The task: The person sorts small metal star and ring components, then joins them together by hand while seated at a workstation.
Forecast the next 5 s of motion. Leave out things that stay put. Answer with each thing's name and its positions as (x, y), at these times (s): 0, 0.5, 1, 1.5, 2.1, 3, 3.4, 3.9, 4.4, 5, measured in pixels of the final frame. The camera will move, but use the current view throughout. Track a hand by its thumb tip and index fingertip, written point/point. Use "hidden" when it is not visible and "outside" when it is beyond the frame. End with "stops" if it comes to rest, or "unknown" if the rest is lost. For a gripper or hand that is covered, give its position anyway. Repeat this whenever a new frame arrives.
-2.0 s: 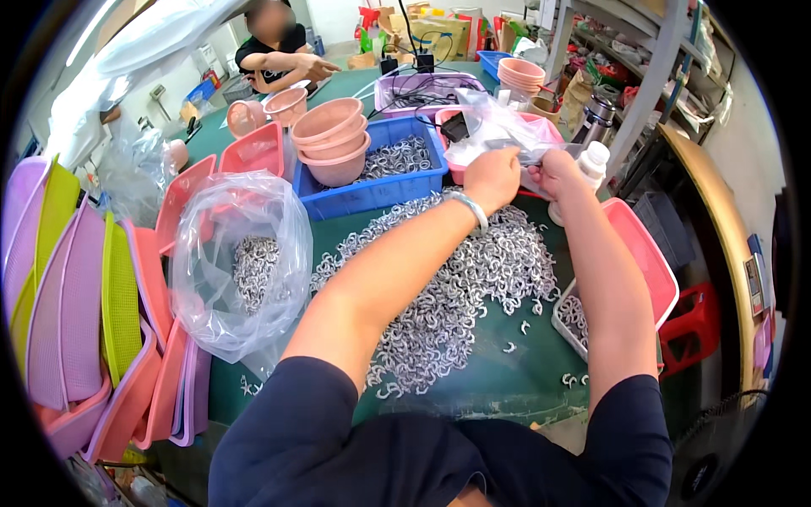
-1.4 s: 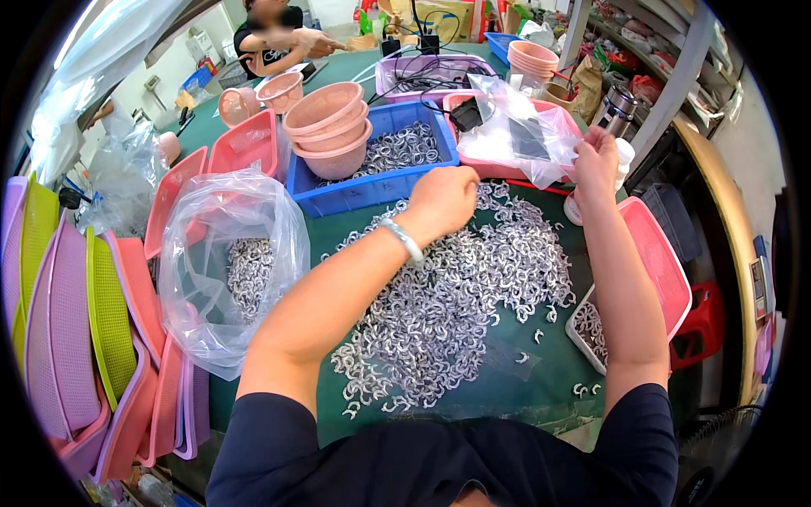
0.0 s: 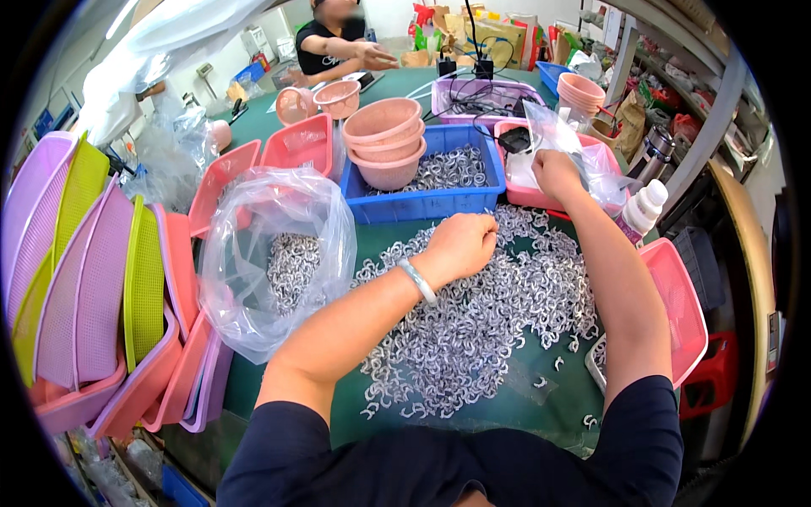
stack of flat clear plastic bags: (525, 167) (548, 157) (520, 110) (432, 97) (420, 115) (399, 264) (392, 274) (386, 279) (370, 290) (372, 269)
small flat clear plastic bag: hidden hidden hidden hidden hidden hidden (528, 173) (521, 127) (447, 76) (400, 76)
left hand: (492, 236)/(492, 233) (491, 228)/(490, 223) (493, 201)/(486, 195) (486, 266)/(489, 258) (430, 239)/(454, 238) (382, 289)/(391, 276) (379, 304)/(391, 301) (370, 311)/(380, 305) (363, 329)/(375, 328) (365, 301)/(380, 284)
right hand: (536, 164)/(538, 165) (557, 124)/(552, 131) (586, 64)/(571, 57) (473, 74)/(467, 70) (469, 94)/(464, 91) (526, 179)/(523, 171) (531, 163)/(532, 161) (542, 91)/(543, 94) (464, 90)/(467, 84) (438, 143)/(429, 170)

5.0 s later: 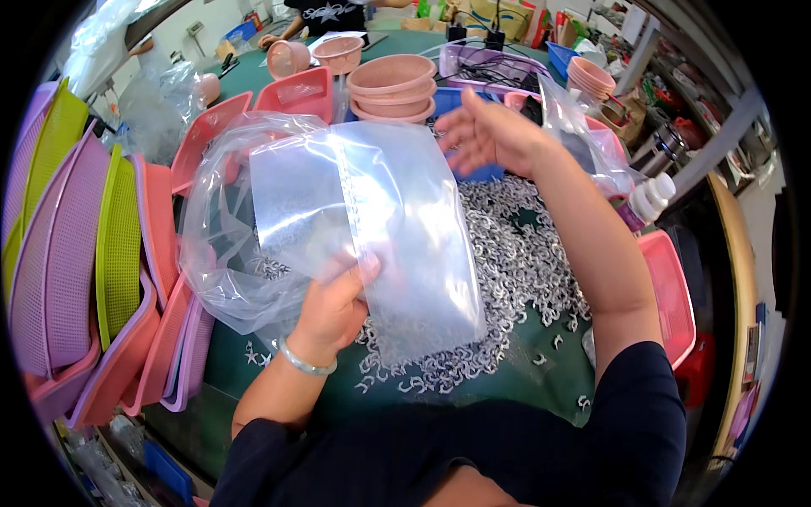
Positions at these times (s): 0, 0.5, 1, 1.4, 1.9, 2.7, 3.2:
crumpled clear plastic bag: (583, 142) (583, 142) (583, 142) (583, 142) (583, 142) (568, 118) (584, 118)
stack of flat clear plastic bags: (378, 228) (486, 214) (513, 192) (493, 173) (484, 169) (537, 170) (568, 162)
small flat clear plastic bag: (423, 25) (340, 12) (340, 12) hidden hidden hidden hidden
left hand: (369, 264)/(385, 245) (408, 244)/(416, 220) (444, 195)/(456, 184) (473, 218)/(468, 186) (490, 217)/(498, 201) (526, 171)/(515, 140) (558, 151)/(560, 149)
right hand: (455, 100)/(439, 128) (539, 214)/(524, 173) (565, 213)/(555, 184) (545, 206)/(542, 174) (517, 220)/(516, 176) (588, 150)/(577, 139) (603, 138)/(594, 130)

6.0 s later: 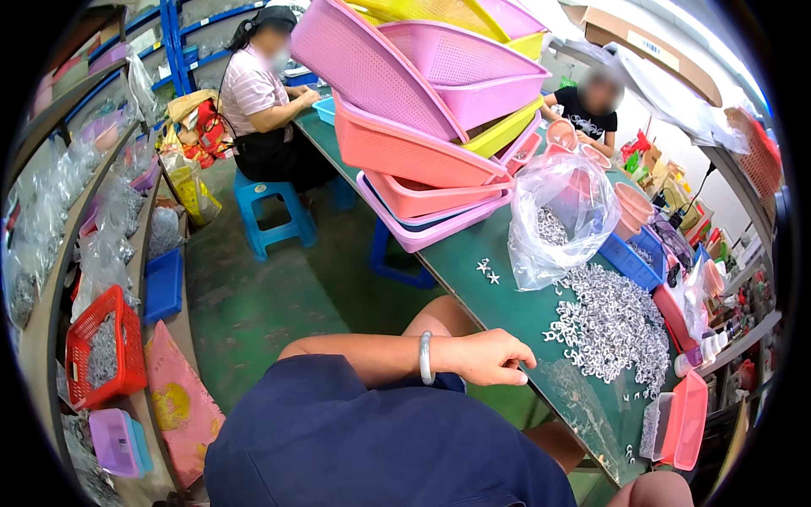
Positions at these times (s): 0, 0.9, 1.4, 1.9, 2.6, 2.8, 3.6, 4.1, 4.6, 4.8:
left hand: (521, 382)/(529, 368) (558, 300)/(575, 294) unknown

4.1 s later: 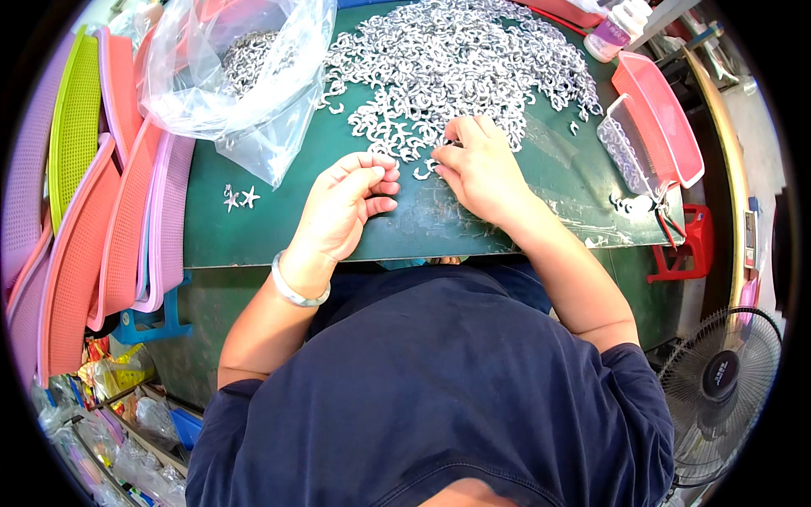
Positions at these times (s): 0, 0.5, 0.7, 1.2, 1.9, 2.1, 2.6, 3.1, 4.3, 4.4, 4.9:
handful of C-shaped metal rings: (419, 155) (426, 167) (427, 167) (402, 165) (403, 189) (395, 192) (397, 197) (376, 190) (363, 198) (365, 199) (388, 209)
C-shaped metal ring: hidden hidden hidden (440, 175) (422, 160) (419, 157) (414, 160) hidden hidden hidden hidden
left hand: (378, 170)/(391, 161) (416, 169)/(429, 158) (421, 175)/(431, 155) (397, 174)/(402, 152) (407, 154)/(414, 158) (404, 156)/(413, 165) (397, 160)/(411, 166) (370, 159)/(390, 163) (365, 177)/(373, 169) (368, 177)/(376, 168) (395, 179)/(407, 173)
right hand: (444, 168)/(442, 158) (442, 173)/(442, 163) (441, 176)/(440, 166) (459, 175)/(452, 159) (434, 164)/(427, 141) (432, 154)/(425, 130) (426, 167)/(422, 132) (440, 172)/(433, 156) (440, 167)/(435, 153) (440, 168)/(436, 155) (429, 175)/(428, 169)

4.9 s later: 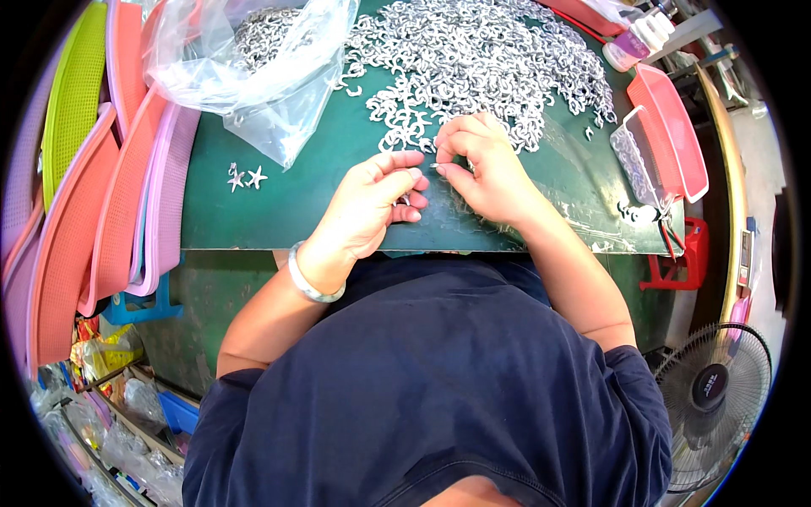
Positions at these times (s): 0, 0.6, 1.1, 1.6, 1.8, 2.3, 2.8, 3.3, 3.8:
handful of C-shaped metal rings: (403, 199) (400, 188) (400, 186) (387, 183) (383, 183) (387, 191) (390, 170) (382, 169) (396, 190)
C-shaped metal ring: (435, 166) (415, 166) hidden hidden hidden hidden hidden hidden hidden
left hand: (413, 169)/(424, 163) (399, 157)/(412, 161) (399, 157)/(418, 158) (384, 154)/(399, 159) (379, 153)/(393, 159) (393, 166)/(403, 158) (427, 161)/(428, 147) (423, 163)/(418, 151) (406, 158)/(414, 144)
right hand: (446, 168)/(447, 161) (453, 146)/(447, 136) (449, 149)/(448, 143) (437, 159)/(439, 144) (436, 157)/(437, 148) (437, 155)/(437, 152) (434, 156)/(423, 150) (434, 163)/(427, 153) (433, 164)/(426, 152)

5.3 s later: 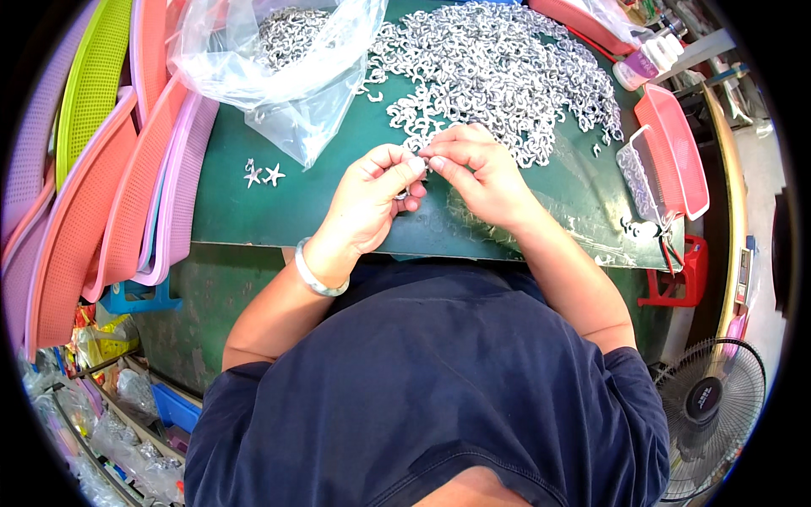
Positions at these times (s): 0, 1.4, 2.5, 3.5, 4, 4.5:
handful of C-shaped metal rings: (402, 193) (398, 200) (364, 206) (364, 198) (380, 204) (371, 198)
left hand: (414, 160)/(415, 167) (405, 166)/(414, 172) (372, 178)/(382, 166) (362, 179)/(367, 173) (381, 168)/(396, 169) (366, 167)/(377, 176)
right hand: (437, 163)/(430, 159) (431, 167)/(422, 159) (421, 193)/(430, 181) (416, 178)/(425, 167) (410, 184)/(416, 173) (429, 176)/(420, 168)

